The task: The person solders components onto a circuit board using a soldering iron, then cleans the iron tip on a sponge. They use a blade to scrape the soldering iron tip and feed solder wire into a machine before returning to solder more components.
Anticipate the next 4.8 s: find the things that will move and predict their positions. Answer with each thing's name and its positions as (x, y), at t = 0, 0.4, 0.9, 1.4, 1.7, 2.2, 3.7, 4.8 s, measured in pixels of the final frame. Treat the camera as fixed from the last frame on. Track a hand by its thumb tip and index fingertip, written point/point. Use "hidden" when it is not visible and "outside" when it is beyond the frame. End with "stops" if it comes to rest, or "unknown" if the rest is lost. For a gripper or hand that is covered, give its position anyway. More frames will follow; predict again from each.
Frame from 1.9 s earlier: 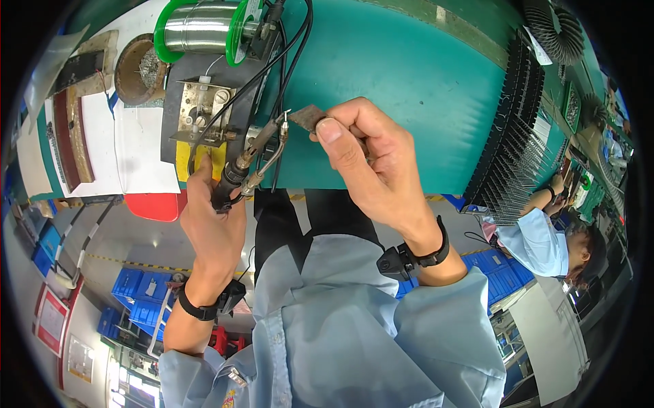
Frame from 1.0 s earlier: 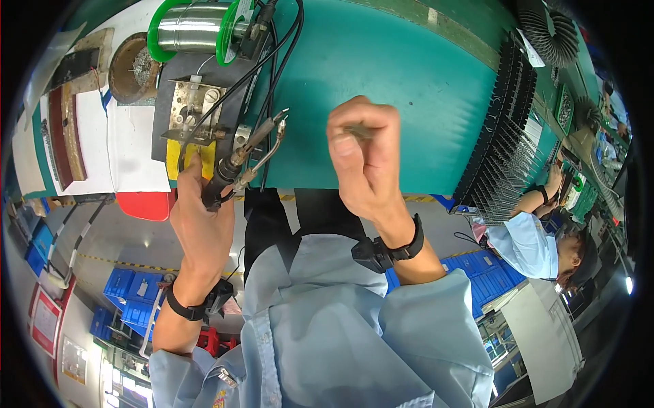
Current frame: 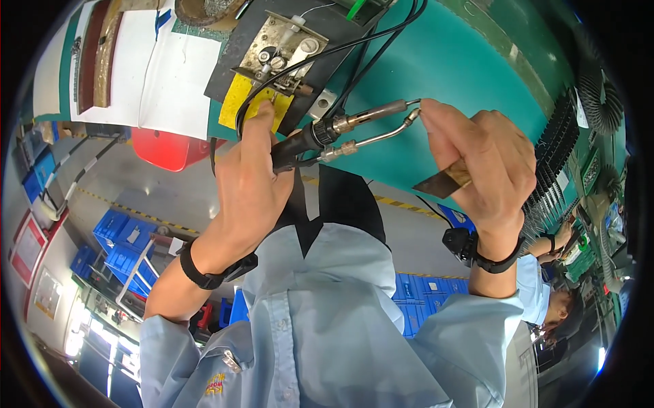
soldering iron with black handle and feed tube: (319, 135) (326, 131) (332, 127) (328, 126) (331, 124) (310, 131) (336, 130) (321, 134)
scraper blade with wrapped handle: (448, 181) (446, 157) (455, 140) (451, 133) (453, 131) (419, 134) (468, 157) (470, 139)
short piece of solder wire: hidden hidden (428, 94) (427, 91) (431, 89) (412, 88) (437, 94) (432, 90)
right hand: (439, 134)/(437, 105) (434, 112)/(433, 105) (441, 110)/(444, 94) (444, 111)/(446, 92) (449, 111)/(446, 94) (425, 108)/(427, 93) (441, 98)/(449, 87) (430, 106)/(435, 84)

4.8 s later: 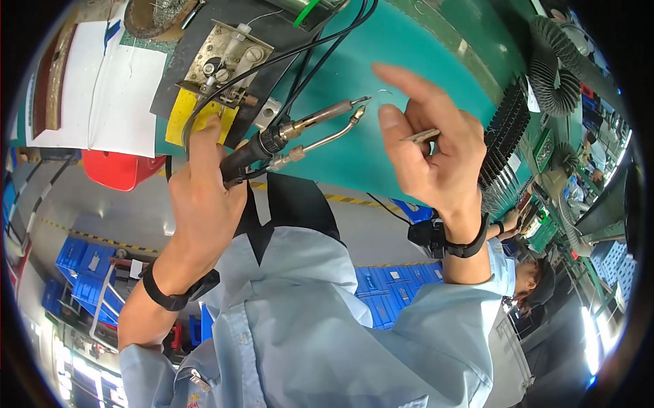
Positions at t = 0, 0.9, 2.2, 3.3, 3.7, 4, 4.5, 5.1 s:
soldering iron with black handle and feed tube: (270, 142) (284, 135) (286, 131) (249, 140) (217, 156) (168, 193) (113, 245) (66, 261)
scraper blade with wrapped handle: (421, 137) (414, 153) (436, 128) (410, 90) (417, 117) (303, 238) (169, 286) (85, 280)
short piece of solder wire: (382, 92) (384, 88) (391, 80) (354, 73) (352, 100) (238, 217) (145, 283) hidden
left hand: (229, 171)/(219, 118) (235, 171)/(223, 120) (238, 171)/(225, 118) (225, 170)/(210, 115) (209, 176)/(187, 131) (205, 215)/(195, 202) (149, 276)/(149, 269) (91, 283)/(95, 278)
right hand: (380, 108)/(385, 86) (390, 94)/(395, 81) (407, 79)/(413, 72) (372, 74)/(378, 58) (368, 106)/(371, 87) (263, 211)/(259, 207) (171, 278)/(151, 274) (87, 287)/(93, 286)

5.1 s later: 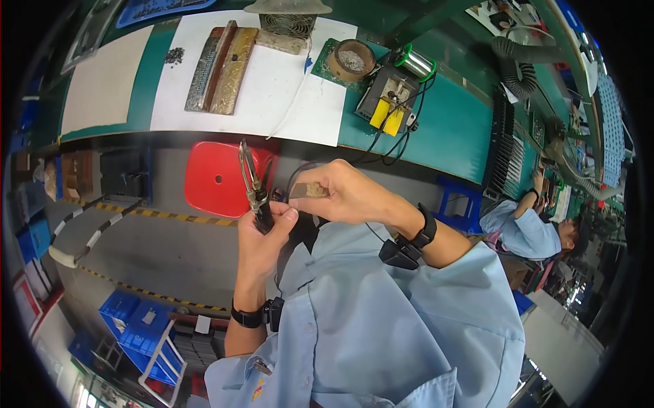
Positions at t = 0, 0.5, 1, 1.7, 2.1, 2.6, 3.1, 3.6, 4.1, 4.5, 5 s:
soldering iron with black handle and feed tube: (256, 196) (256, 128) (273, 99) (244, 126) (249, 135) (245, 129) (280, 76) (274, 87) (317, 73) (336, 89) (333, 97)
scraper blade with wrapped handle: (311, 191) (312, 142) (330, 111) (356, 90) (363, 87) (364, 91) stops
left hand: (293, 212)/(291, 214) (287, 142)/(288, 145) (298, 106)/(302, 111) (269, 130)/(273, 134) (272, 139)/(278, 143) (262, 137)/(276, 139) (279, 85)/(311, 93) (265, 110)/(275, 102) (141, 97)/(136, 100) (146, 101)/(142, 102) (143, 103)/(139, 105)
right hand: (305, 202)/(312, 201) (293, 149)/(298, 151) (311, 107)/(316, 111) (346, 97)/(354, 95) (364, 97)/(371, 84) (360, 93)/(367, 88) (325, 136)/(301, 126) (344, 82)/(303, 80) (368, 69)/(334, 70) (382, 103)/(354, 84) (353, 113)/(348, 96)

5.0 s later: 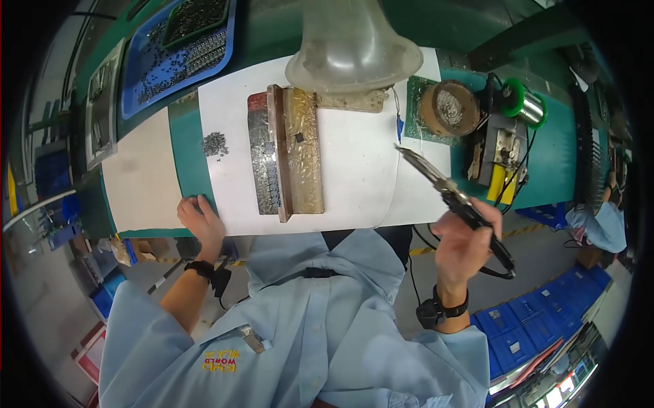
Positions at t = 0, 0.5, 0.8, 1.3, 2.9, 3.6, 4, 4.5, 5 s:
soldering iron with black handle and feed tube: (457, 202) (417, 187) (413, 201) (361, 183) (297, 190) stops
left hand: (201, 198)/(197, 200) (200, 221)/(198, 222) (238, 287)/(237, 287) (211, 276)/(213, 274) (266, 155)/(272, 157) unknown
right hand: (487, 236)/(471, 193) (443, 239)/(430, 190) (440, 244)/(427, 198) (379, 234)/(390, 183) (283, 231)/(297, 189) (284, 240)/(299, 188) (282, 234)/(299, 187) stops

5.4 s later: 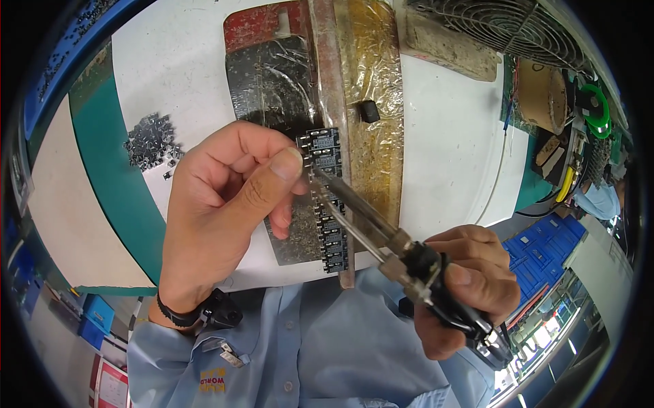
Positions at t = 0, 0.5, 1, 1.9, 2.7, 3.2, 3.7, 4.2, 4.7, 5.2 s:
soldering iron with black handle and feed tube: (421, 261) (408, 269) (442, 265) (490, 225) (356, 223) (371, 207) (368, 251) (360, 214) (361, 219) (363, 228)
small black component: hidden hidden hidden hidden (291, 281) (301, 284) (300, 296) (298, 296) stops
right hand: (430, 372)/(455, 264) (402, 365)/(426, 271) (449, 363)/(468, 267) (469, 330)/(515, 228) (301, 290)/(316, 288) (312, 291)/(331, 287) (320, 301)/(333, 312) (326, 296)/(353, 291) (325, 297)/(342, 296) (310, 298)/(323, 297)

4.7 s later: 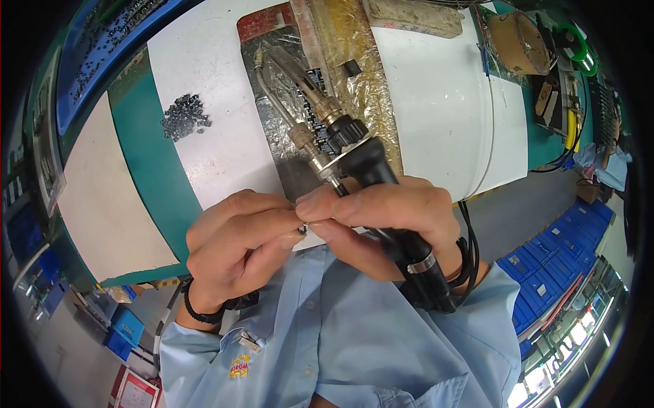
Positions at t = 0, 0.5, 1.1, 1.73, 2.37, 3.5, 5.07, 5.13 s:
soldering iron with black handle and feed tube: (346, 134) (347, 138) (416, 117) (385, 121) (383, 130) (381, 123) stops
small black component: (301, 230) (298, 230) (279, 151) (304, 118) (301, 121) hidden hidden (303, 119)
left hand: (296, 228)/(292, 217) (294, 227)/(288, 216) (273, 165)/(272, 157) (292, 117)/(295, 122) (292, 120)/(293, 125) unknown
right hand: (330, 228)/(333, 196) (313, 226)/(314, 195) (363, 206)/(387, 148) (349, 169)/(356, 157) (347, 193)/(367, 168) (348, 174)/(351, 162) stops

